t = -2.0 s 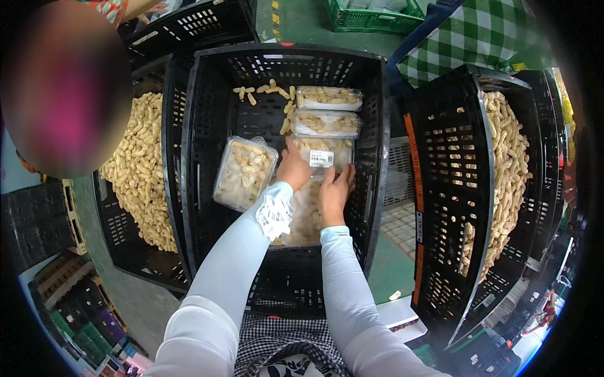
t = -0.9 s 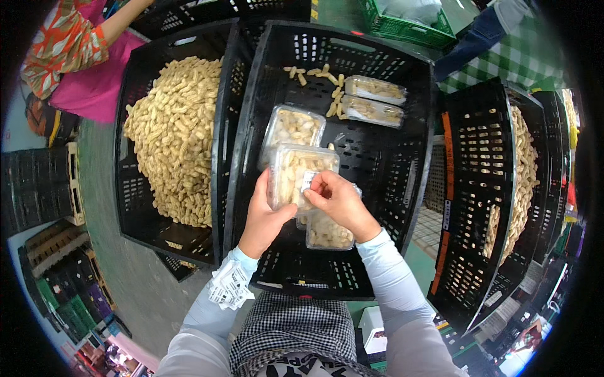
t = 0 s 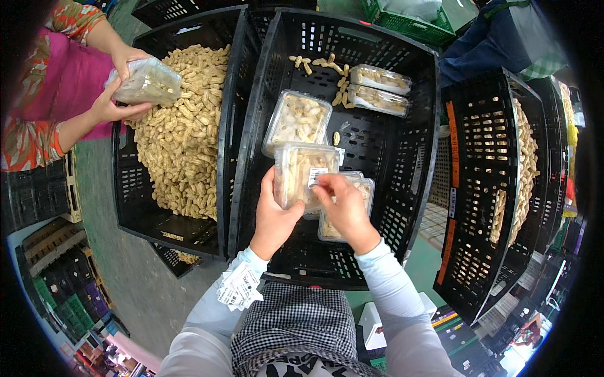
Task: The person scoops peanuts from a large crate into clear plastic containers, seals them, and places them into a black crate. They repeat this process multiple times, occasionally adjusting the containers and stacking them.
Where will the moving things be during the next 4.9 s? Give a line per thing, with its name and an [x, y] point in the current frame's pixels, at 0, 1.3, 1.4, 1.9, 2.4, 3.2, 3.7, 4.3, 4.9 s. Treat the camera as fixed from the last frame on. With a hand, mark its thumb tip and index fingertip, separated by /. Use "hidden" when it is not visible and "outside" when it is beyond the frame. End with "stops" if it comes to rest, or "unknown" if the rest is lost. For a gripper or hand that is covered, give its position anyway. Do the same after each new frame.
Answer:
clear plastic box of peanuts: [307, 175] [294, 167] [298, 165] [303, 161] [318, 162] [348, 190] [346, 190] [351, 190] [356, 195]
wad of white sticker labels: [240, 286] [237, 286] [241, 288] [247, 282] [244, 282] [286, 274] [289, 268] [290, 259] [281, 266]
white barcode label: [318, 177] [299, 168] hidden hidden hidden hidden hidden [361, 201] hidden
left hand: [303, 201]/[282, 166] [288, 194]/[263, 164] [292, 193]/[266, 162] [294, 188]/[265, 158] [306, 191]/[282, 157] [337, 205]/[315, 188] [335, 206]/[316, 189] [332, 194]/[319, 181] [333, 178]/[317, 169]
right hand: [317, 189]/[323, 182] [305, 177]/[309, 172] [303, 182]/[304, 177] [302, 176]/[306, 174] [322, 182]/[329, 178] [345, 207]/[349, 206] [339, 216]/[353, 209] [371, 189]/[372, 198] [288, 276]/[275, 267]

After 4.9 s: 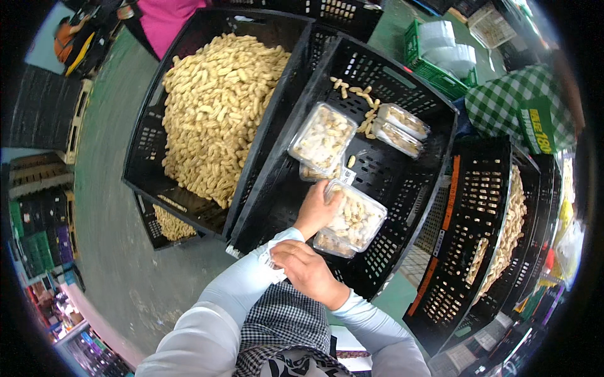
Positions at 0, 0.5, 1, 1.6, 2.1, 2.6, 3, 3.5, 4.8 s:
clear plastic box of peanuts: [354, 216] [336, 230] stops
clear plastic box of peanuts: [397, 139] [400, 139] [380, 152] [358, 183] [346, 197] [331, 202] [340, 198] [347, 205] [362, 235]
wad of white sticker labels: [272, 261] [327, 166] [294, 193] [247, 254] [248, 265] [244, 276] [247, 274] [239, 277] [184, 284]
left hand: [341, 194]/[328, 183] [383, 117]/[362, 116] [365, 156]/[364, 140] [342, 206]/[341, 176] [333, 224]/[330, 187] [326, 232]/[311, 193] [334, 230]/[314, 186] [339, 242]/[324, 191] [323, 266]/[337, 202]
right hand: [284, 268]/[277, 256] [411, 162]/[400, 159] [402, 166]/[403, 166] [359, 204]/[370, 201] [346, 224]/[355, 218] [334, 228]/[341, 225] [343, 221]/[348, 224] [347, 233]/[355, 228] [345, 246]/[353, 236]

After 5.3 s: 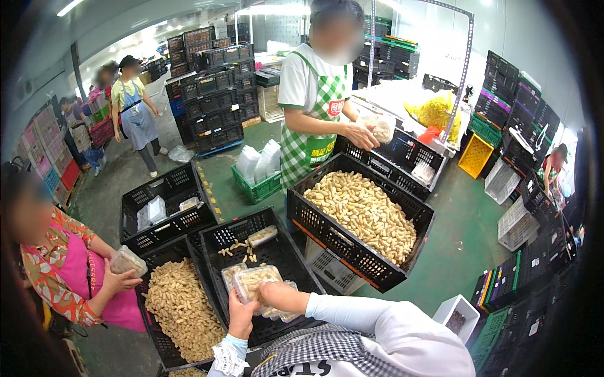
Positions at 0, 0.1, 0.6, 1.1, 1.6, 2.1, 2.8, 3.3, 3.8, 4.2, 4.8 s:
clear plastic box of peanuts: [258, 284] [259, 283] [259, 283] [260, 287] [259, 282] [258, 285] [222, 286] [241, 284] [245, 298] [232, 286] [231, 277]
wad of white sticker labels: [227, 359] [232, 359] [237, 364] [227, 364] [240, 363] [239, 357] [201, 356] [211, 358] [199, 351] [225, 338] [234, 329]
white barcode label: hidden hidden hidden [266, 286] [270, 283] [252, 284] [230, 285] [245, 285] [259, 296] hidden hidden
left hand: [260, 301]/[243, 283] [262, 299]/[244, 283] [263, 300]/[246, 283] [257, 304]/[244, 285] [264, 299]/[246, 283] [258, 299]/[248, 288] [219, 293]/[208, 285] [238, 290]/[223, 279] [232, 305]/[229, 288] [232, 288]/[227, 288] [229, 280]/[226, 281]
right hand: [264, 296]/[266, 292] [265, 296]/[267, 291] [266, 294]/[270, 287] [270, 290]/[276, 287] [272, 289]/[278, 284] [268, 294]/[272, 291] [262, 279]/[270, 277] [248, 292]/[253, 290] [265, 297]/[272, 302] [243, 294]/[240, 289] [242, 278]/[238, 280]

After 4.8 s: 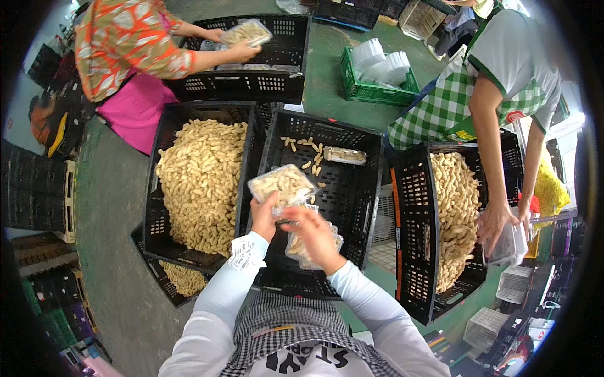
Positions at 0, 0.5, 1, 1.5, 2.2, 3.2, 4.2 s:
clear plastic box of peanuts: [282, 189] [287, 204] [285, 201] hidden hidden hidden hidden
clear plastic box of peanuts: [344, 156] [345, 155] [334, 176] [295, 200] [299, 253] [305, 248] [328, 281]
wad of white sticker labels: [245, 254] [259, 270] [250, 281] [224, 287] [212, 329] [245, 338] [228, 349]
white barcode label: hidden hidden hidden [306, 203] [302, 247] [317, 238] [325, 273]
left hand: [279, 193]/[274, 188] [274, 209]/[269, 212] [289, 212]/[282, 202] [287, 211]/[280, 193] [294, 263]/[280, 234] [305, 256]/[282, 239] [315, 284]/[299, 251]
right hand: [301, 218]/[292, 213] [349, 142]/[345, 155] [344, 196]/[335, 185] [313, 226]/[332, 225] [301, 263]/[311, 256] [312, 259]/[316, 257] [328, 284]/[332, 281]

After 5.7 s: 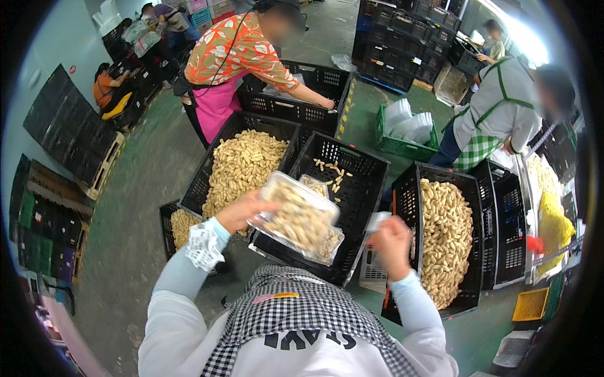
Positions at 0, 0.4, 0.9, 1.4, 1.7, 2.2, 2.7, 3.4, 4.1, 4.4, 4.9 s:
clear plastic box of peanuts: [294, 213] [316, 188] [336, 190] [340, 204] [314, 205] [277, 223] [293, 258] [339, 356] [358, 312] [359, 296] [337, 231]
wad of white sticker labels: [205, 246] [263, 224] [285, 207] [402, 265] [455, 339] [506, 328] [524, 274] hidden hidden hidden hidden
left hand: [279, 204]/[284, 195] [313, 183]/[311, 180] [336, 181]/[334, 185] [334, 205]/[338, 200] [296, 197]/[303, 199] [260, 208]/[271, 207] [275, 253]/[259, 234] [279, 376]/[263, 360] [330, 314]/[321, 304] [342, 298]/[330, 288] [325, 231]/[306, 217]
right hand: [381, 222]/[380, 233] [282, 226]/[282, 217] [286, 225]/[283, 211] [417, 269]/[413, 263] [462, 345]/[462, 339] [509, 334]/[507, 332] [527, 275]/[526, 276] [508, 257]/[506, 262] [483, 288]/[481, 287] [396, 283]/[396, 269] [342, 229]/[350, 233]

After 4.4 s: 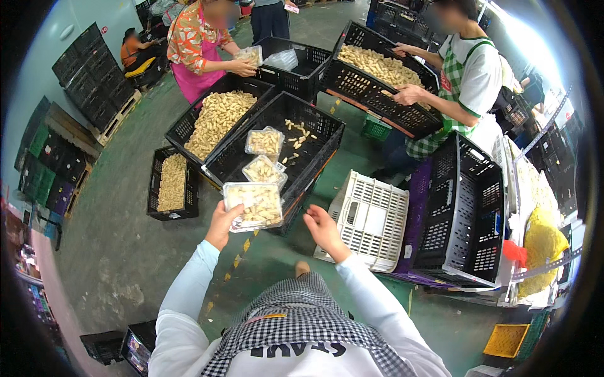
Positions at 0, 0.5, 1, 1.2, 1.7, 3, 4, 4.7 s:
clear plastic box of peanuts: [264, 142] [264, 142] [264, 142] [264, 142] [264, 142] [401, 205] [390, 207] [403, 201]
clear plastic box of peanuts: [253, 205] [256, 173] [270, 156] [399, 183] stops
black plastic crate: [278, 151] [278, 151] [278, 151] [277, 156] [279, 162] [377, 209] stops
left hand: [242, 206]/[238, 199] [250, 152]/[241, 142] [263, 139]/[255, 130] [244, 137]/[241, 123] [232, 148]/[227, 140] [355, 189]/[360, 171] [382, 196]/[392, 183] [395, 188]/[394, 185]
right hand: [305, 217]/[312, 206] [274, 164]/[283, 172] [283, 154]/[295, 149] [299, 174]/[322, 166] [304, 185]/[314, 180] [405, 222]/[410, 219] [395, 213]/[402, 220] [412, 212]/[409, 213]

